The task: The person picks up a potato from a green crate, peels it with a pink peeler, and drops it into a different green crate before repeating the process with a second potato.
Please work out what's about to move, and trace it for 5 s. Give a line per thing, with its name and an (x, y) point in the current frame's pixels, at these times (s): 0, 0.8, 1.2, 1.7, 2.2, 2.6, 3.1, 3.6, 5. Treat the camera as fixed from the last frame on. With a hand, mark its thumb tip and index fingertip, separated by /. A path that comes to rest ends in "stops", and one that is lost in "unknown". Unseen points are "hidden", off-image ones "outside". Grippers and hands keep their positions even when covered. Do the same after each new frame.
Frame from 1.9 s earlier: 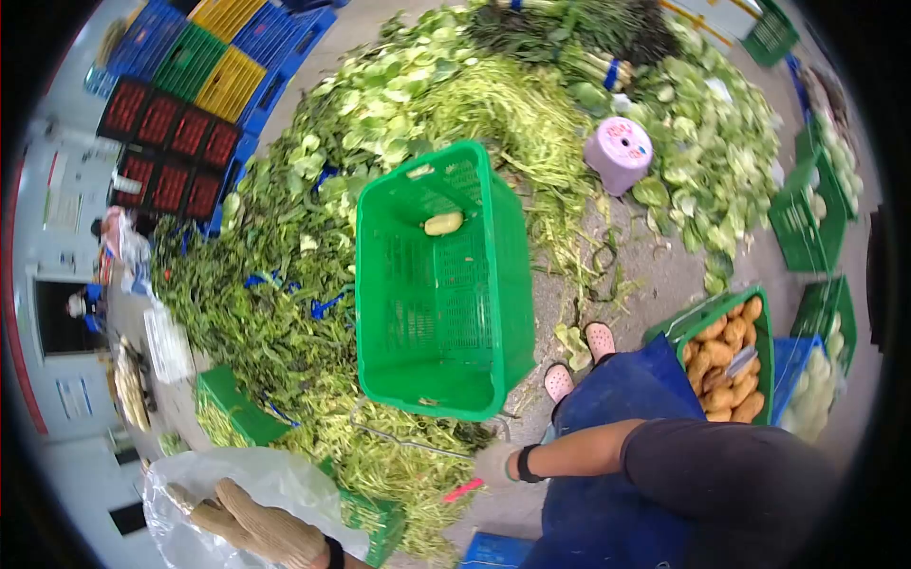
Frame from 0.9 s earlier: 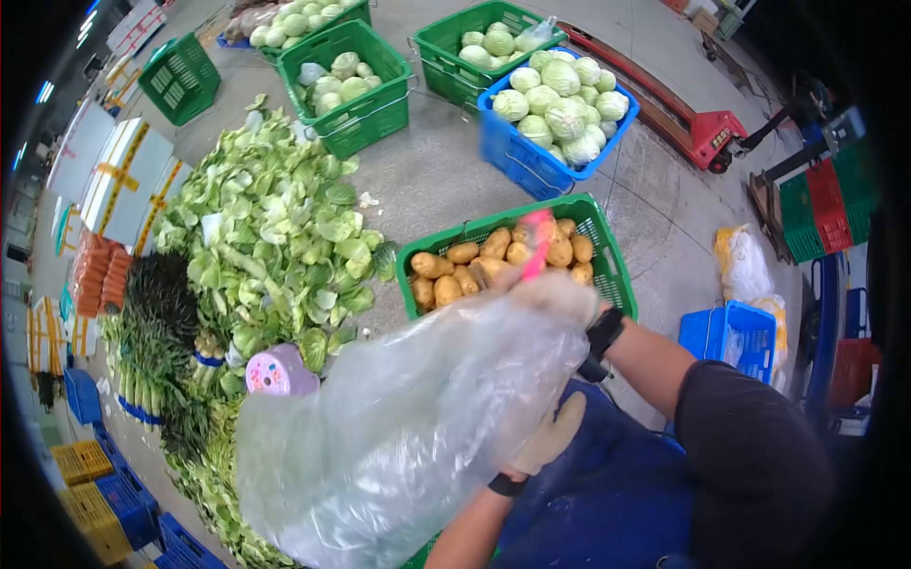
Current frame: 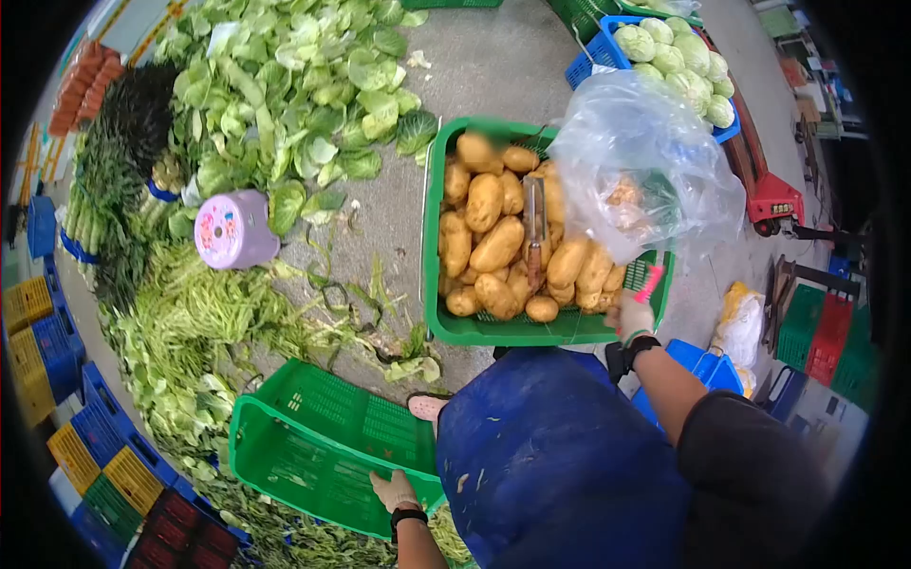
green plastic crate: (339, 452) (319, 457) (322, 449) (326, 453) (322, 459) (328, 471) (334, 501) stops
pink peeler: (649, 284) (521, 265) (553, 238) (537, 220) (525, 206) (503, 205) (504, 239) (491, 265) (381, 459)
left hand: (395, 470)/(372, 469) (406, 465)/(394, 466) (403, 470)/(395, 472) (401, 469)/(389, 472) (418, 481)/(408, 483) (437, 487)/(432, 489) (403, 507)/(391, 510) (422, 444)/(413, 439) (357, 473)/(358, 456)
right hand: (623, 297)/(621, 300) (513, 279)/(496, 271) (512, 254)/(509, 241) (501, 237)/(506, 220) (491, 228)/(497, 204) (485, 230)/(493, 203) (493, 265)/(488, 249) (488, 291)/(485, 278) (393, 463)/(390, 448)

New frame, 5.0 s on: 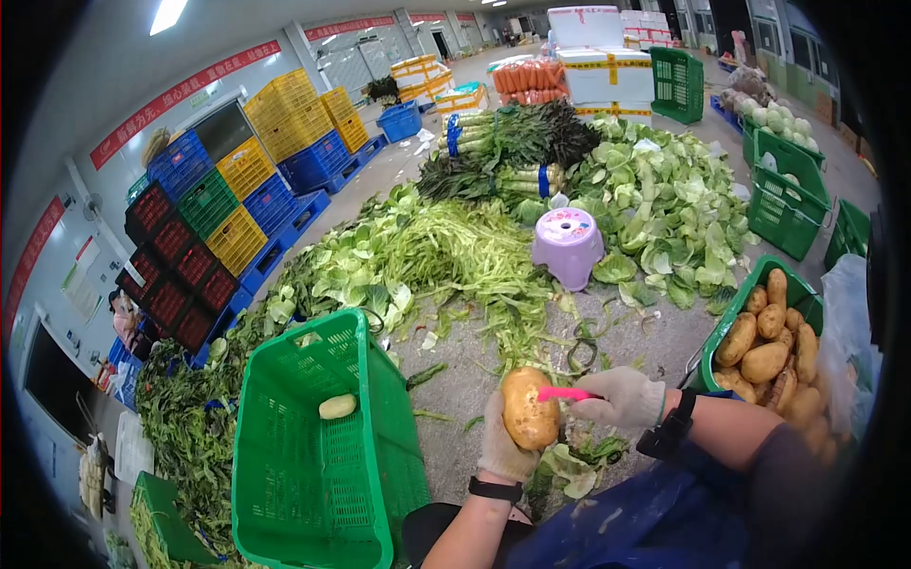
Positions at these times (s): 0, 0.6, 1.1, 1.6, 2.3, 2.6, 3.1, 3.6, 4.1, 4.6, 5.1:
pink peeler: (564, 394) (556, 388) (565, 370) (553, 429) (558, 401) (548, 428) (555, 393) (564, 367) (574, 359) (570, 359) (568, 353)
large potato: (530, 408) (541, 418) (547, 420) (537, 410) (542, 415) (533, 410) (548, 421) stops
left hand: (498, 391)/(532, 378) (514, 394)/(547, 385) (521, 398)/(550, 387) (507, 395)/(541, 385) (510, 397)/(551, 390) (500, 397)/(542, 392) (523, 396)/(556, 391) (529, 403)/(545, 393) (532, 406)/(544, 387) stops
right hand: (576, 407)/(584, 399) (579, 388)/(588, 386) (581, 391)/(595, 386) (575, 416)/(583, 407) (583, 385)/(589, 384) (571, 410)/(580, 402) (580, 388)/(588, 384) (583, 390)/(590, 385) (585, 383)/(595, 383) stops

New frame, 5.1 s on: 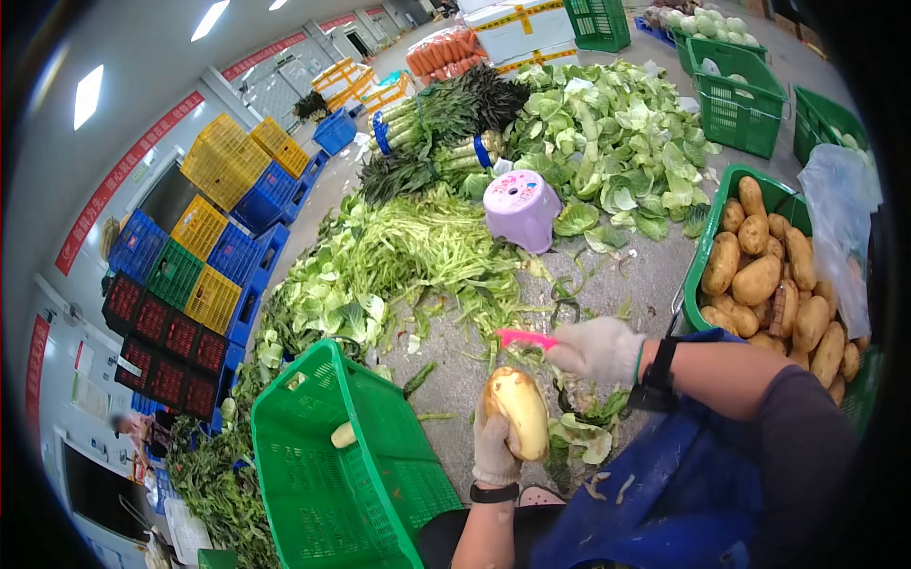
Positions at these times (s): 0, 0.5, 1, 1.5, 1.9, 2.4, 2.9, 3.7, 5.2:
pink peeler: (525, 339) (529, 346) (518, 354) (518, 374) (523, 381) (524, 362) (525, 348) (515, 356) (570, 268)
large potato: (517, 413) (511, 413) (509, 416) (511, 416) (509, 416) (508, 417) (516, 416) (519, 417) (498, 413)
left hand: (503, 409)/(506, 381) (470, 405)/(515, 384) (465, 409)/(516, 388) (463, 407)/(512, 384) (468, 405)/(508, 386) (471, 405)/(507, 385) (473, 406)/(515, 384) (496, 417)/(514, 386) (467, 403)/(494, 387)
right hand: (552, 369)/(569, 361) (551, 371)/(561, 362) (540, 384)/(552, 373) (542, 390)/(555, 381) (544, 393)/(560, 381) (543, 385)/(560, 373) (543, 381)/(560, 368) (539, 381)/(548, 369) (606, 298)/(603, 292)

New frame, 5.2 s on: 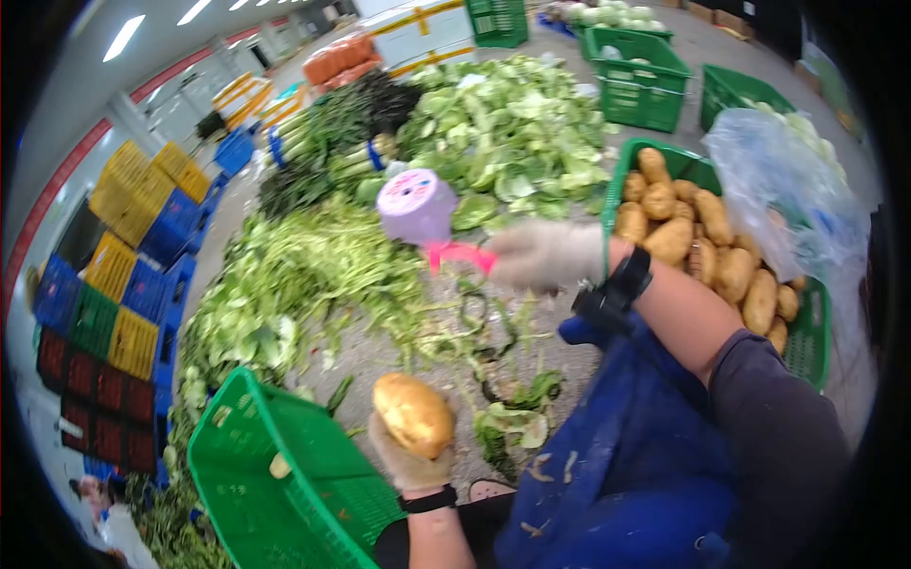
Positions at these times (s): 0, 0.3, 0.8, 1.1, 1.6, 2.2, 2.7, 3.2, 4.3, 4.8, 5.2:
pink peeler: (460, 256) (582, 225) (574, 238) (498, 295) (396, 411) (426, 403) (412, 361) (428, 399) (439, 431) (435, 423) (430, 371)
large potato: (413, 415) (424, 412) (424, 408) (411, 418) (386, 453) (418, 417) (423, 422) (443, 423) (425, 421) (430, 421) (433, 424)
left hand: (378, 410)/(404, 389) (379, 410)/(411, 385) (381, 404)/(409, 380) (357, 417)/(389, 383) (338, 445)/(369, 414) (381, 407)/(411, 391) (388, 409)/(413, 394) (443, 406)/(428, 392) (389, 409)/(418, 394) stops
right hand: (501, 281)/(498, 275) (602, 247)/(610, 248) (596, 260)/(605, 265) (520, 310)/(526, 330) (431, 422)/(421, 407) (440, 399)/(446, 389) (434, 379)/(447, 393) (448, 402)/(472, 415) (451, 409)/(466, 396) (452, 414)/(466, 398) (449, 384)/(464, 375)

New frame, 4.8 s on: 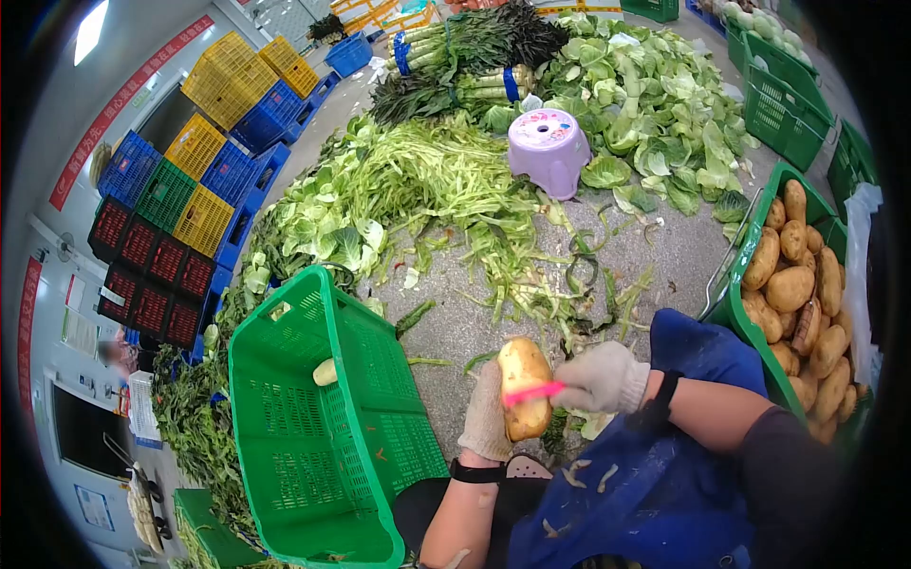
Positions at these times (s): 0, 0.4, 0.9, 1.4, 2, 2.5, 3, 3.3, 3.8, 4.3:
pink peeler: (532, 394) (544, 333) (543, 343) (537, 380) (554, 319) (542, 339) (540, 344) (539, 382) (548, 369) (537, 345)
left hand: (488, 365)/(520, 356) (488, 365)/(524, 356) (498, 362)/(523, 354) (489, 364)/(525, 352) (533, 390)/(532, 357) (540, 390)/(516, 349) (523, 388)/(516, 349) (503, 380)/(522, 357) (489, 371)/(526, 354) (479, 364)/(509, 353)
right hand: (556, 391)/(573, 376) (562, 355)/(577, 349) (562, 357)/(573, 350) (562, 360)/(574, 354) (569, 349)/(584, 344) (563, 357)/(574, 349) (564, 351)/(576, 351) (565, 373)/(571, 367) (566, 381)/(578, 370) (554, 382)/(575, 374)

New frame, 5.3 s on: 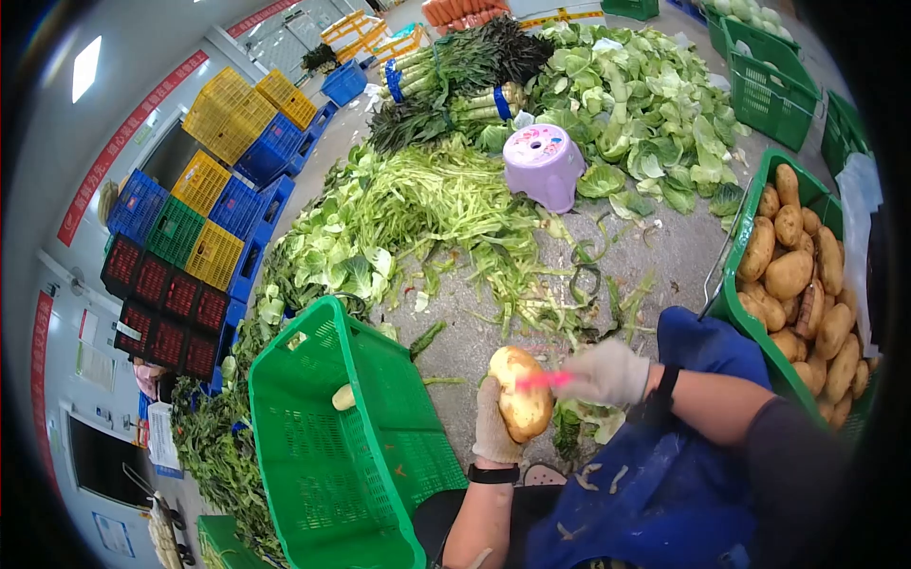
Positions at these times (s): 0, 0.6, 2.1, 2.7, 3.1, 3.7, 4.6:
pink peeler: (544, 381) (562, 342) (544, 397) (540, 396) (548, 338) (556, 433) (589, 374)
large potato: (520, 393) (529, 398) (502, 396) (518, 398) (526, 404) (541, 428) (558, 435)
left hand: (489, 378)/(517, 363) (516, 396)/(512, 359) (462, 382)/(500, 363) (486, 379)/(515, 363) (496, 382)/(522, 369) (502, 404)/(549, 391) (532, 405)/(563, 395)
right hand: (561, 387)/(572, 376) (574, 338)/(578, 374) (564, 396)/(564, 386) (561, 387)/(571, 373) (564, 364)/(582, 356) (580, 425)/(594, 409) (607, 402)/(622, 390)

